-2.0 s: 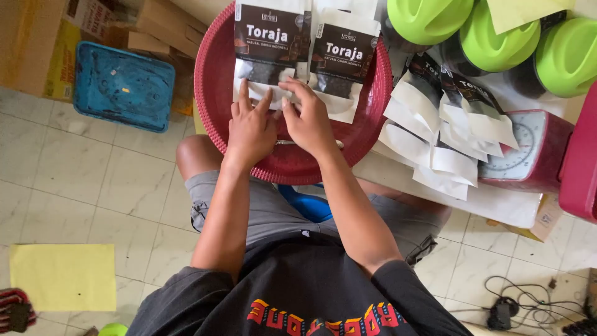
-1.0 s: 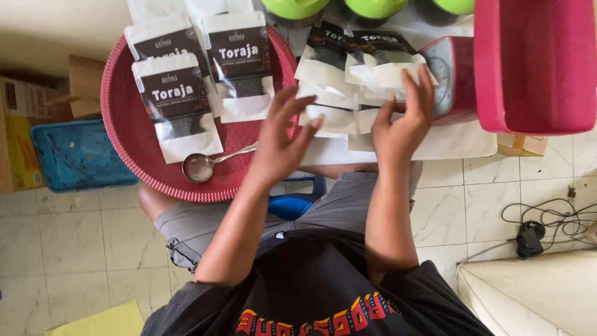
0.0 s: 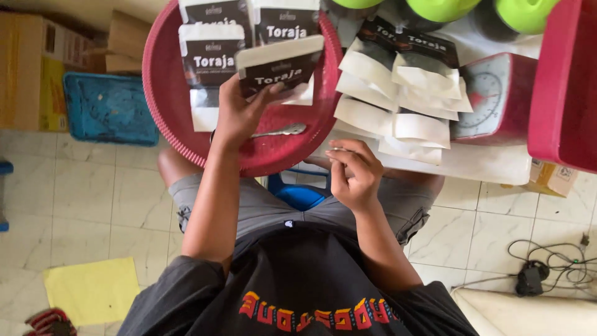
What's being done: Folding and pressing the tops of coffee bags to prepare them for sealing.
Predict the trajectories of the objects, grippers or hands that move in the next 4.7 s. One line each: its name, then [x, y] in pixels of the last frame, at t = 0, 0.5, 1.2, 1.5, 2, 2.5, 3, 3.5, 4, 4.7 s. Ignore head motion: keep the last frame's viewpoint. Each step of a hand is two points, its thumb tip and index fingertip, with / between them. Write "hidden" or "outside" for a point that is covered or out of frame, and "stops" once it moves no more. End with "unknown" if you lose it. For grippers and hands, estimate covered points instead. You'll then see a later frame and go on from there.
brown and white Toraja coffee pouch: [278, 75] [270, 87] [286, 99] [287, 105] [283, 105] [284, 117] [291, 125] [287, 122] [306, 116] [306, 124]
left hand: [291, 83]/[280, 78] [277, 89]/[271, 87] [274, 90]/[272, 94] [268, 99]/[270, 93] [279, 106]/[268, 101] [286, 106]/[279, 105] [287, 104]/[287, 103] [278, 100]/[277, 97] [280, 107]/[271, 112] [298, 112]/[289, 112]
right hand: [340, 151]/[325, 154] [327, 122]/[329, 114] [289, 97]/[295, 111] [294, 99]/[296, 107] [275, 108]/[288, 115] [279, 99]/[291, 111] [291, 102]/[292, 106] [304, 100]/[308, 102] [338, 90]/[337, 99] [306, 111]/[319, 110]

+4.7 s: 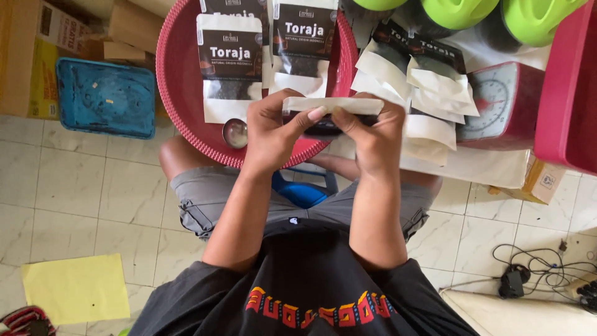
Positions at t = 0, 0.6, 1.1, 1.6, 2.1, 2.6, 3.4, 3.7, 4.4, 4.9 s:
brown and white Toraja coffee pouch: [330, 119] [327, 122] [328, 129] [324, 128] [320, 123] [321, 127] [324, 123] [326, 119] [328, 124] [320, 127]
left hand: [328, 106]/[319, 106] [292, 103]/[303, 106] [334, 124]/[330, 115] [324, 121]/[321, 117] [315, 112]/[312, 112] [310, 110]/[312, 109] [315, 109]/[317, 108] [313, 105]/[317, 106] [292, 111]/[306, 121] [317, 118]/[316, 117]
right hand: [333, 107]/[345, 106] [368, 99]/[362, 114] [328, 116]/[334, 118] [330, 118]/[334, 120] [346, 106]/[345, 108] [347, 108]/[346, 111] [334, 108]/[338, 109] [356, 102]/[356, 104] [364, 103]/[351, 103] [319, 117]/[324, 119]

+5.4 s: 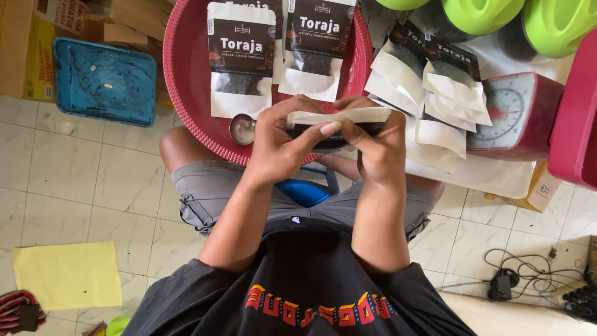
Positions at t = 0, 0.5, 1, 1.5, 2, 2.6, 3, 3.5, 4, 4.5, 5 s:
brown and white Toraja coffee pouch: [335, 128] [341, 126] [311, 102] [314, 76] [321, 49] [324, 48] [325, 54] [332, 61] stops
brown and white Toraja coffee pouch: [452, 77] [452, 77] [452, 77] [452, 77] [452, 77] [452, 77] [452, 77] [452, 77] [452, 77] [457, 79] [432, 91]
left hand: [333, 122]/[328, 123] [326, 124]/[314, 132] [265, 77]/[283, 88] [277, 88]/[241, 58] [325, 113]/[294, 66] [317, 109]/[302, 75] [311, 113]/[300, 82] [341, 99]/[334, 77] [411, 114]/[406, 93] [410, 121]/[406, 103] [400, 104]/[389, 94]
right hand: [340, 120]/[342, 126] [365, 121]/[355, 121] [339, 108]/[343, 100] [344, 98]/[343, 95] [342, 72]/[353, 67] [311, 94]/[319, 75] [308, 94]/[315, 79] [411, 113]/[415, 96] [461, 113]/[473, 100] [456, 105]/[465, 96] [449, 144]/[444, 123]

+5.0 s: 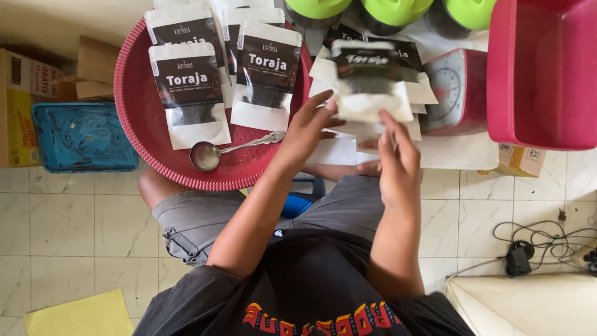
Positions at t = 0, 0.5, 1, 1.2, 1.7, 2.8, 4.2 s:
brown and white Toraja coffee pouch: [369, 82] [264, 90] [254, 125] [241, 131] [241, 114] [232, 119] [244, 137]
left hand: [333, 101]/[330, 94] [262, 98]/[253, 88] [237, 135]/[228, 125] [224, 137]/[215, 125] [200, 125]/[179, 94] [230, 128]/[218, 126] [234, 130]/[224, 123]
right hand: [386, 130]/[383, 111] [309, 155]/[302, 146] [255, 131]/[256, 116] [245, 129]/[244, 126] [239, 119]/[243, 115] [223, 125]/[234, 126] [227, 119]/[234, 124]

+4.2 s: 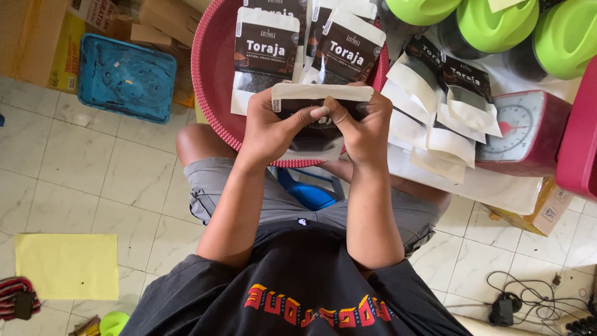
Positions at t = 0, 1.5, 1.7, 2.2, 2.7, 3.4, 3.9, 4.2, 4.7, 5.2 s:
brown and white Toraja coffee pouch: [318, 119] [317, 125] [321, 131] [320, 130] [322, 127] [326, 128] [332, 124] [332, 125] [334, 122] [335, 118]
left hand: [326, 108]/[316, 100] [329, 120]/[321, 103] [324, 119]/[318, 106] [323, 105]/[321, 110] [308, 103]/[318, 106] [319, 109]/[324, 110] [325, 108]/[328, 114] [298, 101]/[311, 123] [335, 115]/[328, 107] [332, 108]/[326, 111]
right hand: [325, 97]/[327, 103] [323, 103]/[331, 111] [329, 105]/[332, 112] [331, 104]/[330, 110] [339, 106]/[336, 110] [335, 106]/[338, 103] [363, 95]/[352, 105] [379, 95]/[362, 120] [364, 92]/[360, 116] [356, 97]/[356, 98]

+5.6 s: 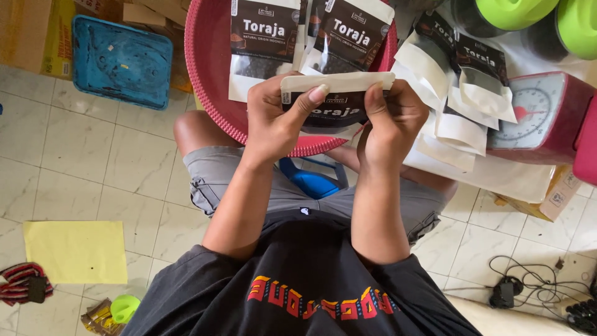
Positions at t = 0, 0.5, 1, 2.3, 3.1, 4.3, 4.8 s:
brown and white Toraja coffee pouch: [334, 105] [338, 114] [335, 112] [342, 115] [331, 108] stops
left hand: [324, 87]/[328, 90] [332, 95]/[332, 93] [339, 106]/[331, 106] [329, 111]/[318, 109] [311, 103]/[306, 105] [305, 107]/[302, 113] [307, 94]/[305, 97]
right hand: [373, 80]/[366, 94] [349, 97]/[352, 101] [355, 99]/[362, 100] [358, 107]/[360, 106] [369, 96]/[369, 102] [374, 102]/[373, 107] [343, 115]/[354, 106]

